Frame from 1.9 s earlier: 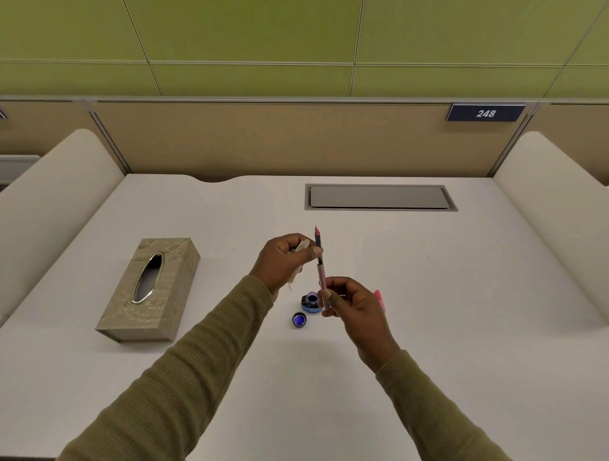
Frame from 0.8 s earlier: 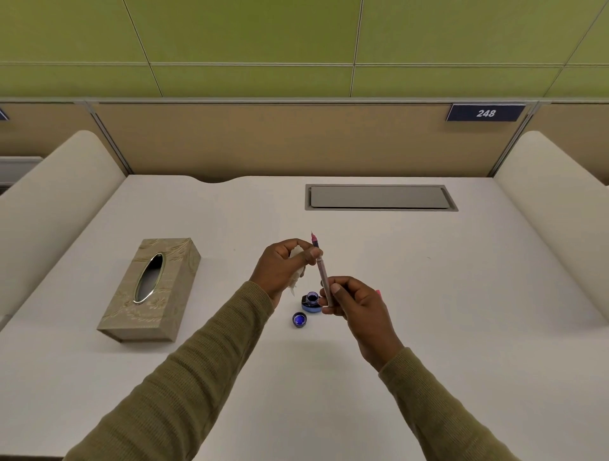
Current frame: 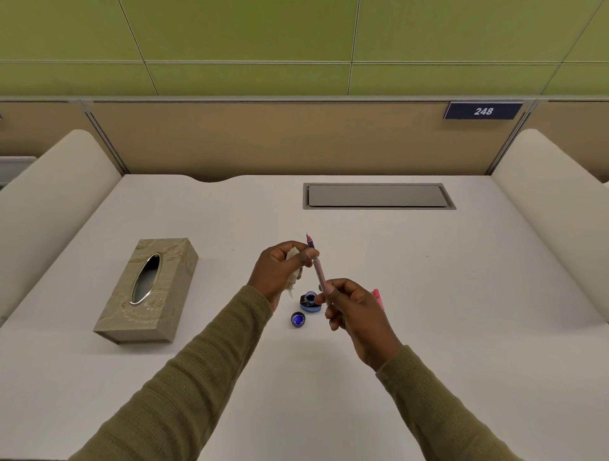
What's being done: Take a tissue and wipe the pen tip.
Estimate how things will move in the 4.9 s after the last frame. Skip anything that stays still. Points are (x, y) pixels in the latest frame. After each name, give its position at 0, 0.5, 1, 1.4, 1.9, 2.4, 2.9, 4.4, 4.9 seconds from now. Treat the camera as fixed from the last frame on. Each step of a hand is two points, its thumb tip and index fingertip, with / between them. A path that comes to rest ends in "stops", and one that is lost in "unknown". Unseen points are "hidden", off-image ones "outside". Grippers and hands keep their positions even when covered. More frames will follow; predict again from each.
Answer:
pink fountain pen: (319, 270) (317, 270) (319, 271) (320, 270) (323, 270) (321, 271) (322, 272) (330, 289) (332, 300)
white tissue: (293, 269) (292, 270) (294, 272) (297, 272) (298, 277) (297, 279) (298, 276) (310, 280) (319, 276)
left hand: (312, 252)/(314, 257) (311, 252)/(313, 257) (313, 253)/(316, 258) (315, 253)/(317, 257) (316, 254)/(319, 256) (316, 255)/(316, 259) (317, 255)/(316, 262) (297, 269)/(308, 262) (311, 271)/(313, 266)
right hand: (328, 287)/(319, 289) (330, 287)/(316, 289) (323, 286)/(319, 287) (322, 287)/(322, 285) (327, 283)/(324, 285) (329, 282)/(321, 286) (327, 282)/(317, 285) (334, 302)/(335, 304) (332, 302)/(330, 306)

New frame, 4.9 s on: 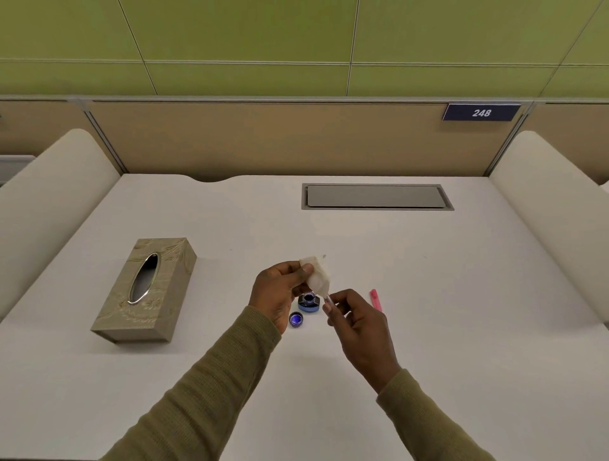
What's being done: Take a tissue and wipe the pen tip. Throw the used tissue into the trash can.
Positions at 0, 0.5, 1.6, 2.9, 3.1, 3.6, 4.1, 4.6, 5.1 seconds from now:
pink fountain pen: (329, 299) (332, 306) (385, 310) (384, 315) (384, 315) (384, 315) (384, 315) (384, 315) hidden
white tissue: (317, 276) (301, 259) (331, 345) (360, 352) (365, 361) (419, 460) outside outside outside
left hand: (309, 270)/(311, 265) (292, 254)/(294, 253) (326, 340)/(327, 334) (350, 341)/(349, 338) (357, 349)/(360, 347) (406, 424)/(426, 446) outside outside outside
right hand: (329, 302)/(328, 306) (338, 316)/(332, 320) (386, 321)/(390, 321) (383, 341)/(388, 333) (371, 368)/(386, 342) (423, 451)/(426, 443) outside outside outside

